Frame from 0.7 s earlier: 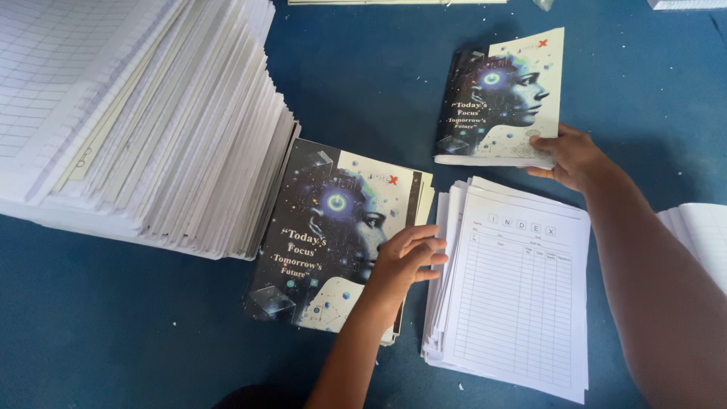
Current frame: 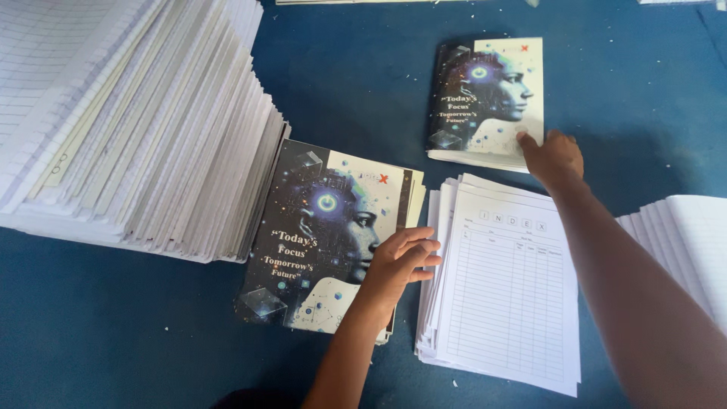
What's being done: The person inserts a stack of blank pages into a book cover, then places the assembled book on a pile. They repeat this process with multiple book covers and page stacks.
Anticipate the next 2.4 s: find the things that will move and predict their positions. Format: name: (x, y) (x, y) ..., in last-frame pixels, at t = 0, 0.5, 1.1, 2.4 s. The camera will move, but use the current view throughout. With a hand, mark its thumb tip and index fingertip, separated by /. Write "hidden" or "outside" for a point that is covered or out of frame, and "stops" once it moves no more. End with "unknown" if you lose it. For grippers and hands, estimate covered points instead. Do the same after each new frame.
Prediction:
white index sheet: (510, 284) (510, 284) (510, 284) (523, 299)
left hand: (430, 242)/(432, 232) (460, 286)/(462, 267) (477, 352)/(476, 307) (507, 340)/(508, 335)
right hand: (518, 134)/(544, 145) (536, 238)/(560, 218) (562, 352)/(588, 343) (518, 385)/(519, 371)

